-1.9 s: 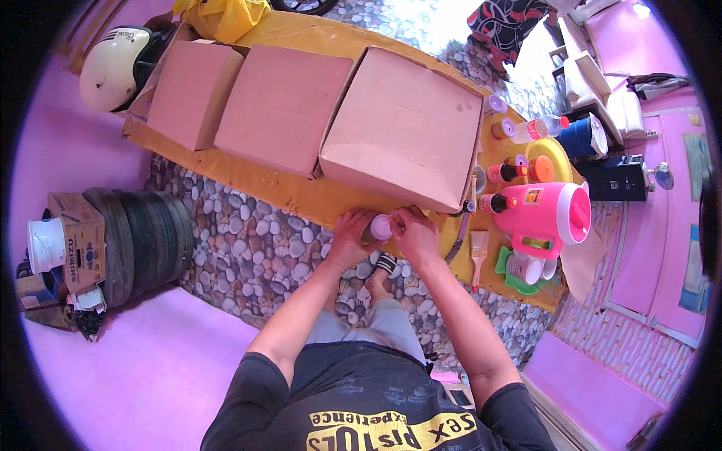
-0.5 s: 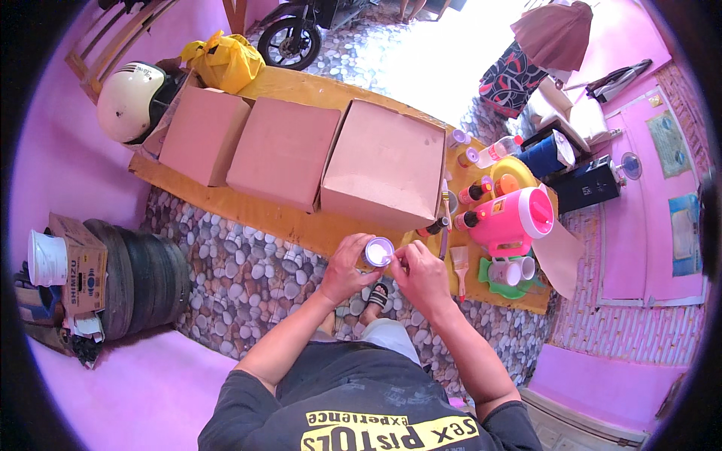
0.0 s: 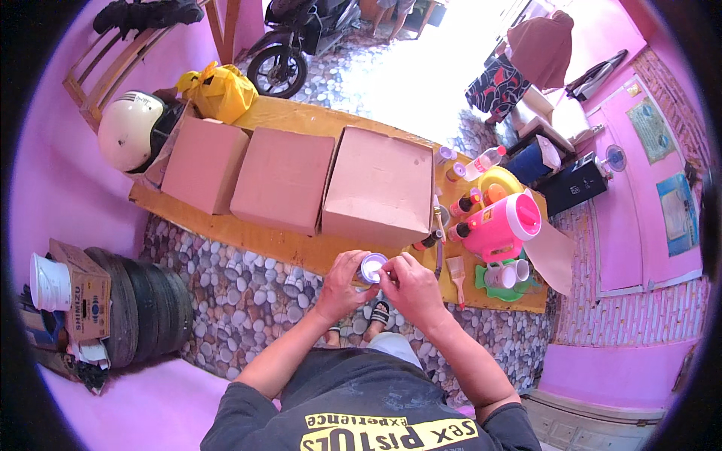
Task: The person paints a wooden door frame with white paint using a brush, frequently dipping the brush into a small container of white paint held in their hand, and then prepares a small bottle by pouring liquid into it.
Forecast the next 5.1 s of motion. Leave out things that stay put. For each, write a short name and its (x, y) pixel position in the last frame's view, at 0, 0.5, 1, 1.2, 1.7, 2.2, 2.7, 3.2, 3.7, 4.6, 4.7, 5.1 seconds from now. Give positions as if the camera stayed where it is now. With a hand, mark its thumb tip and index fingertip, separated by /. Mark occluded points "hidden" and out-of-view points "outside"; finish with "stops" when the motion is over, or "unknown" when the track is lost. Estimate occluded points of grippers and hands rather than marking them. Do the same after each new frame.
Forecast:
small plastic paint cup: (371, 269) (368, 275) (388, 286) (397, 290) (428, 303) (439, 308) (439, 311) (440, 315) stops
flat wooden stirring stick: (379, 273) (378, 273) (397, 280) (412, 298) (443, 310) (452, 307) (454, 307) (457, 310) (459, 317) (456, 322) stops
right hand: (384, 272)/(393, 271) (383, 274)/(392, 271) (401, 283)/(411, 278) (419, 295)/(427, 289) (449, 308)/(458, 301) (459, 310)/(466, 304) (459, 308)/(468, 302) (463, 309)/(473, 303) (464, 318)/(473, 310) (460, 319)/(470, 312) stops

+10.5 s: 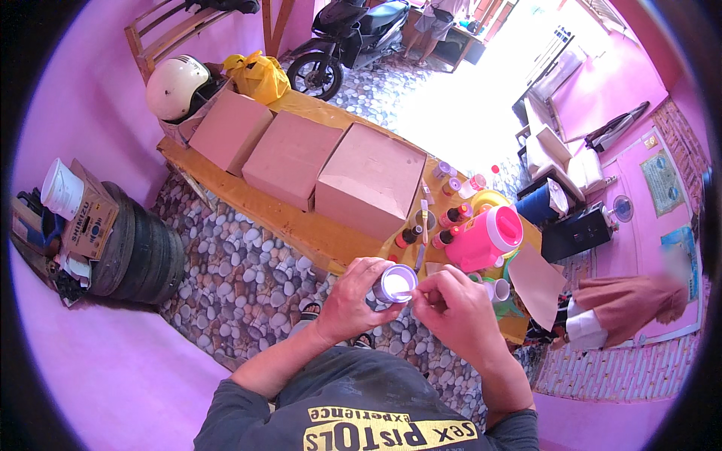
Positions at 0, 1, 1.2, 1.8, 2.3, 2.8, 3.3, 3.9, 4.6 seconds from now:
right hand: (418, 298)/(428, 291) (414, 296)/(425, 291) (411, 286)/(422, 282) (415, 296)/(425, 292) (408, 301)/(419, 297) (406, 296)/(419, 292) (404, 298)/(416, 296) (406, 309)/(416, 304) (413, 308)/(423, 302)

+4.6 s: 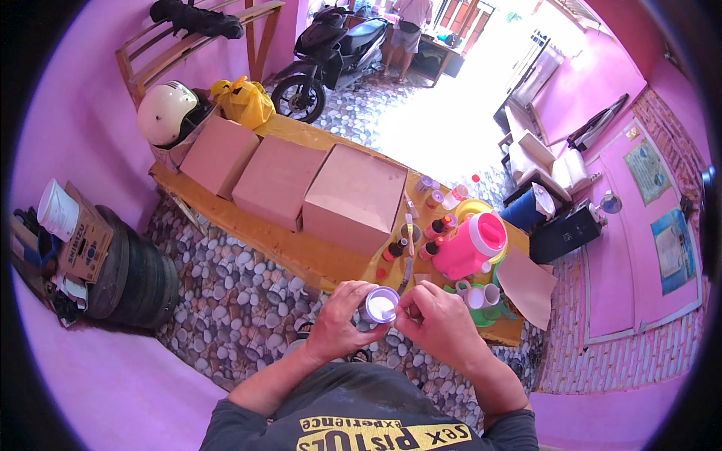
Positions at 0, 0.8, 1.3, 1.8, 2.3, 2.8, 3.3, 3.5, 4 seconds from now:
flat wooden stirring stick: (390, 311) (378, 306) (381, 300) (379, 300) (378, 303) (380, 303) (403, 299) (415, 293) (411, 295)
right hand: (399, 313)/(408, 307) (389, 310)/(397, 304) (391, 305)/(399, 299) (389, 303)/(398, 299) (388, 305)/(396, 299) (390, 306)/(398, 300) (425, 302)/(436, 295) (441, 297)/(454, 291) (436, 300)/(449, 294)

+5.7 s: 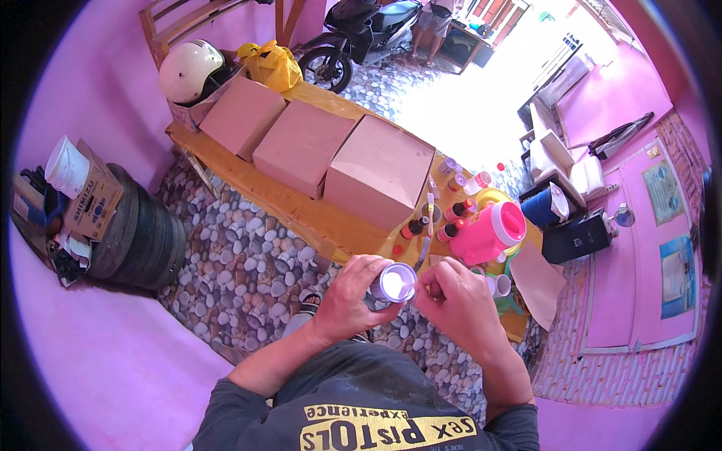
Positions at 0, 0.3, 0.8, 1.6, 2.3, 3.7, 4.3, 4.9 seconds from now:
small plastic paint cup: (395, 284) (394, 285) (391, 285) (389, 279) (381, 263) (363, 247) (358, 241) (345, 227)
flat wooden stirring stick: (410, 289) (409, 280) (407, 284) (405, 274) (391, 261) (374, 235) (367, 217) (355, 211)
left hand: (400, 304)/(392, 262) (400, 305)/(392, 263) (396, 305)/(388, 263) (394, 300)/(386, 259) (383, 286)/(379, 242) (361, 270)/(363, 225) (359, 262)/(359, 219) (349, 251)/(345, 209)
right hand: (419, 289)/(429, 284) (418, 283)/(428, 279) (417, 286)/(427, 282) (414, 276)/(424, 271) (410, 266)/(422, 261) (396, 238)/(409, 234) (382, 217)/(386, 210) (464, 250)/(460, 254)

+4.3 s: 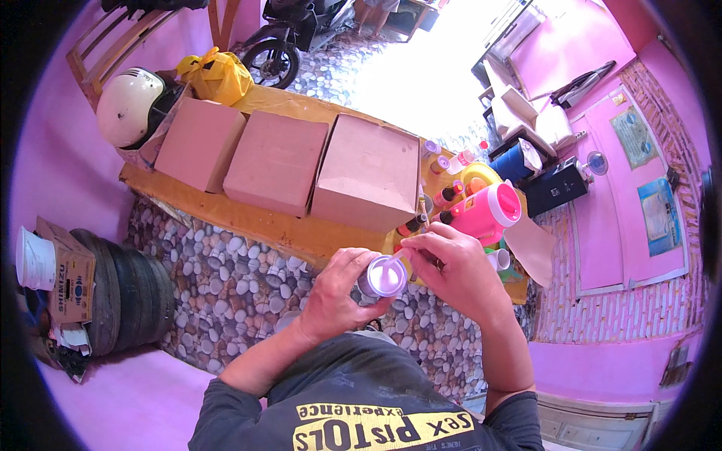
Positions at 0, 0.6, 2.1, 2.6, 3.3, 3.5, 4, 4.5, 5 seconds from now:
small plastic paint cup: (384, 278) (362, 264) (324, 327) (264, 438) outside outside outside outside outside
flat wooden stirring stick: (395, 259) (368, 243) (309, 306) (242, 436) outside outside outside outside outside
paintbrush with gold ferrule and red-tipped wooden handle: (422, 204) (422, 204) (414, 142) (181, 285) outside outside outside outside outside
left hand: (389, 298)/(380, 256) (372, 286)/(359, 245) (346, 327)/(300, 320) (277, 427)/(245, 447) outside outside outside outside outside
right hand: (412, 257)/(412, 247) (467, 241)/(464, 245) (442, 157)/(428, 157) (183, 260)/(194, 276) outside outside outside outside outside

